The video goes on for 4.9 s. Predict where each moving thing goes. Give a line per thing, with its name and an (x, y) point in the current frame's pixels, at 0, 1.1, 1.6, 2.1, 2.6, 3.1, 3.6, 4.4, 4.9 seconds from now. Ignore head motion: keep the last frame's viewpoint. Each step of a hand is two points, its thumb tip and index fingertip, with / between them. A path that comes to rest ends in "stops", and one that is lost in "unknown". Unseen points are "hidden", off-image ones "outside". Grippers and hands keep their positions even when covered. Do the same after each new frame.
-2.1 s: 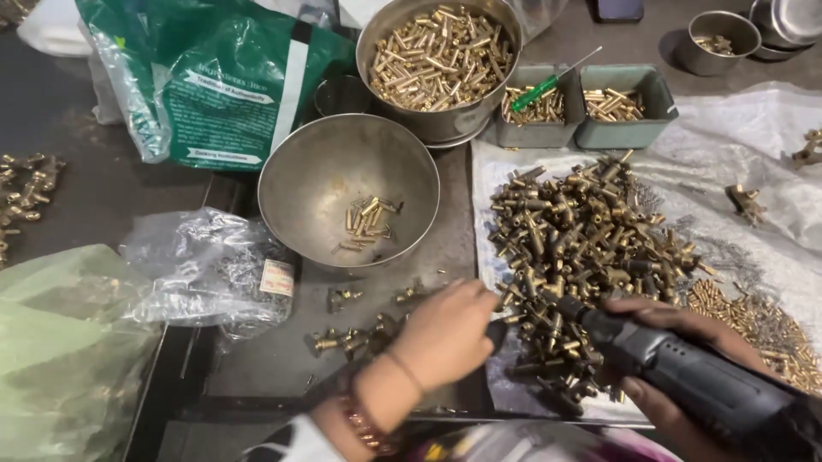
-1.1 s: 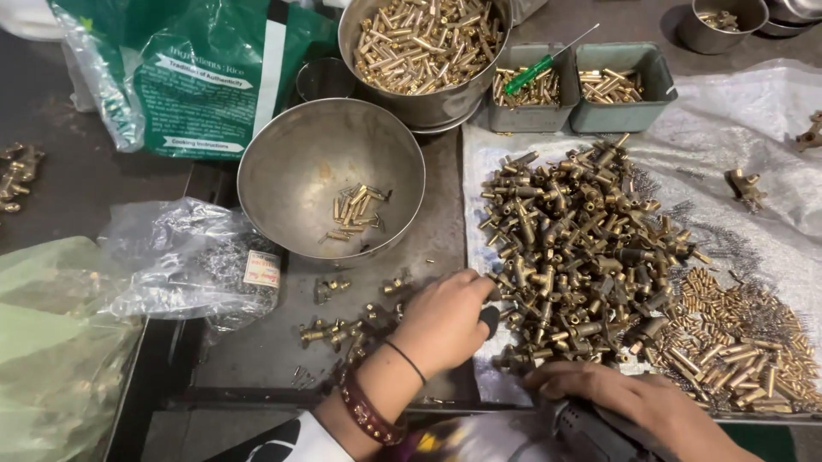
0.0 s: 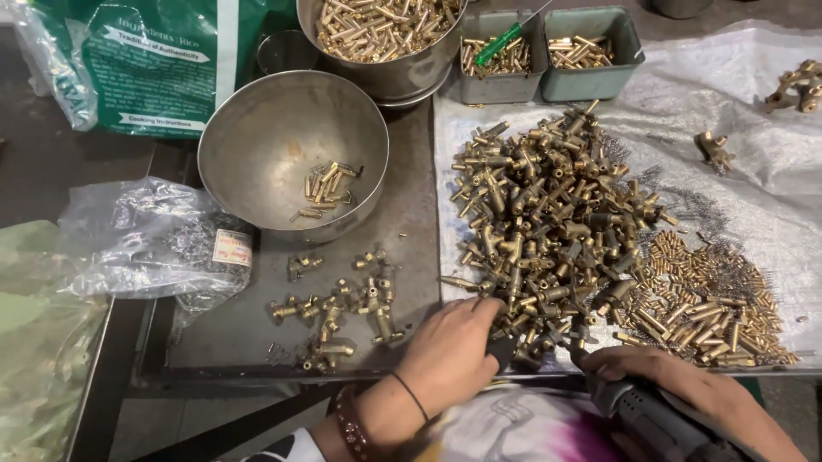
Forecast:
black and grey electric screwdriver: (661, 421) (699, 374) (668, 297) (656, 287) (661, 286) (659, 269) (648, 234) (644, 245) (662, 297)
brass valve fitting: hidden (481, 296) (457, 253) (475, 247) (484, 247) (483, 245) (466, 231) (470, 236) (385, 176)
left hand: (484, 353)/(495, 311) (476, 311)/(483, 278) (450, 216)/(460, 212) (466, 196)/(487, 216) (472, 222)/(486, 206) (468, 218)/(480, 200) (450, 211)/(455, 187) (449, 212)/(459, 194) (377, 153)/(374, 111)
right hand: (630, 426)/(611, 376) (651, 375)/(635, 328) (616, 337)/(611, 266) (599, 316)/(602, 250) (599, 312)/(602, 250) (600, 295)/(597, 237) (596, 241)/(575, 207) (584, 251)/(574, 210) (607, 313)/(607, 263)

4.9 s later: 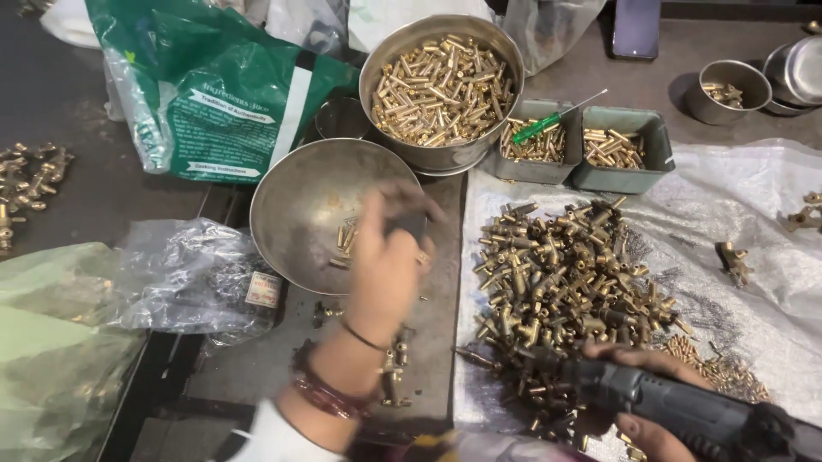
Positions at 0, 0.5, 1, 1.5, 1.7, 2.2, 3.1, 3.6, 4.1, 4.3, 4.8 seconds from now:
black and grey electric screwdriver: (674, 408) (653, 420) (664, 431) (662, 440) (672, 443) (692, 432) (713, 424) (688, 434) (693, 436) (692, 436) (685, 428)
brass valve fitting with long stem: (478, 358) (478, 358) (478, 358) (478, 323) (491, 327) (497, 323) stops
left hand: (416, 231)/(419, 195) (340, 232)/(330, 231) (425, 358)/(424, 349) (468, 363)/(477, 354) (476, 341)/(492, 328) (486, 292)/(499, 302) (486, 288)/(514, 292) (469, 268)/(508, 306) (458, 272)/(512, 315) stops
right hand: (618, 414)/(622, 362) (590, 427)/(592, 376) (586, 432)/(594, 378) (586, 442)/(591, 383) (589, 440)/(595, 383) (614, 440)/(631, 370) (659, 446)/(677, 371) (612, 450)/(631, 378) (620, 451)/(635, 378) (620, 444)/(634, 372) (616, 440)/(626, 372)

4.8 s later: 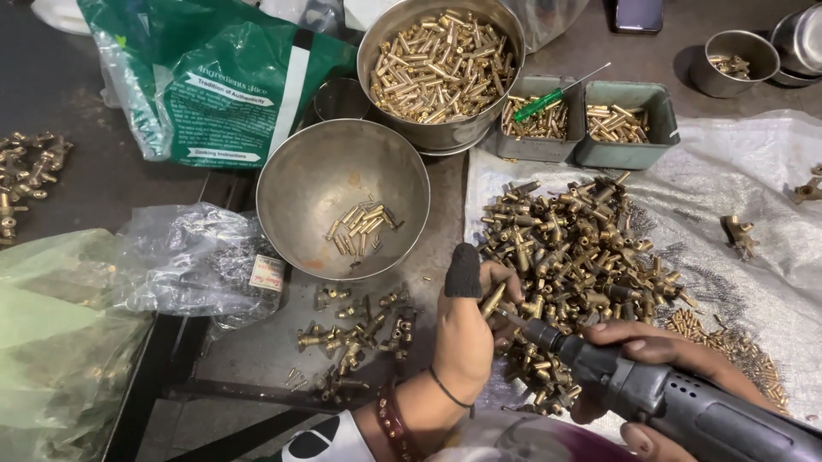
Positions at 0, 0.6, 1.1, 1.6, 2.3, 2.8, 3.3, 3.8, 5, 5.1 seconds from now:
black and grey electric screwdriver: (687, 404) (692, 401) (685, 410) (687, 401) (725, 409) (739, 398) (717, 408) (697, 417) (686, 362) (687, 364)
brass valve fitting with long stem: (493, 300) (458, 274) hidden hidden hidden hidden hidden hidden hidden hidden
brass valve fitting: hidden hidden hidden hidden (489, 297) (442, 290) (498, 314) (503, 316) (492, 310) (483, 305)
left hand: (460, 254)/(511, 294) (422, 240)/(475, 257) (343, 208)/(331, 217) (447, 303)/(456, 325) (490, 347)/(494, 311) (440, 250)/(458, 244) (498, 272)/(526, 276) (499, 279)/(523, 278) (477, 282)/(496, 268) (472, 273)/(493, 271)
right hand: (618, 417)/(628, 350) (635, 417)/(639, 350) (619, 418)/(627, 356) (623, 406)/(630, 350) (669, 412)/(685, 356) (674, 400)/(687, 342) unknown

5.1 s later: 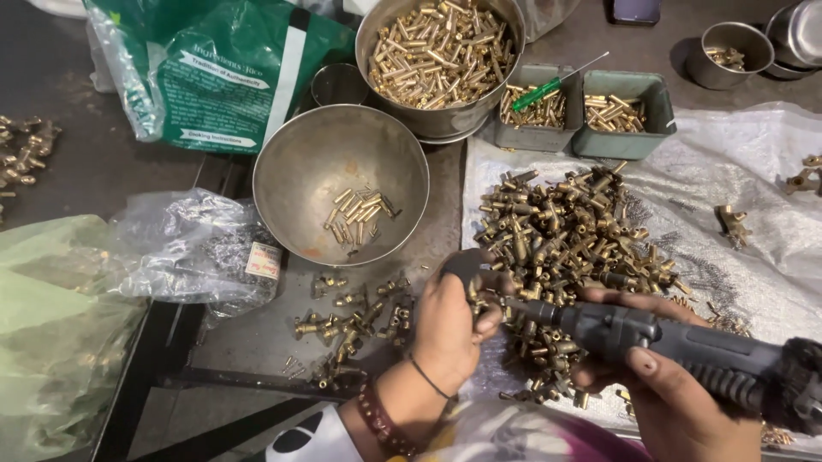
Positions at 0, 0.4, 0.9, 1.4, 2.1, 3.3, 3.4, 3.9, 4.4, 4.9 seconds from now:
black and grey electric screwdriver: (681, 349) (694, 359) (689, 378) (685, 388) (678, 393) (683, 406) (663, 418) (589, 430) (584, 422) (592, 425)
left hand: (469, 262)/(489, 260) (373, 202)/(366, 193) (457, 307)/(449, 299) (427, 334)/(429, 325) (464, 289)/(470, 276) (500, 275)/(520, 272) (506, 278)/(526, 274) (522, 294)/(535, 290) (516, 291)/(537, 294) (510, 289)/(533, 293)
right hand: (641, 357)/(629, 305) (653, 368)/(649, 321) (627, 383)/(634, 331) (606, 390)/(616, 340) (604, 399)/(608, 347) (618, 417)/(632, 350) (614, 425)/(621, 362) (622, 451)/(587, 408) (614, 454)/(582, 416) (627, 455)/(587, 416)

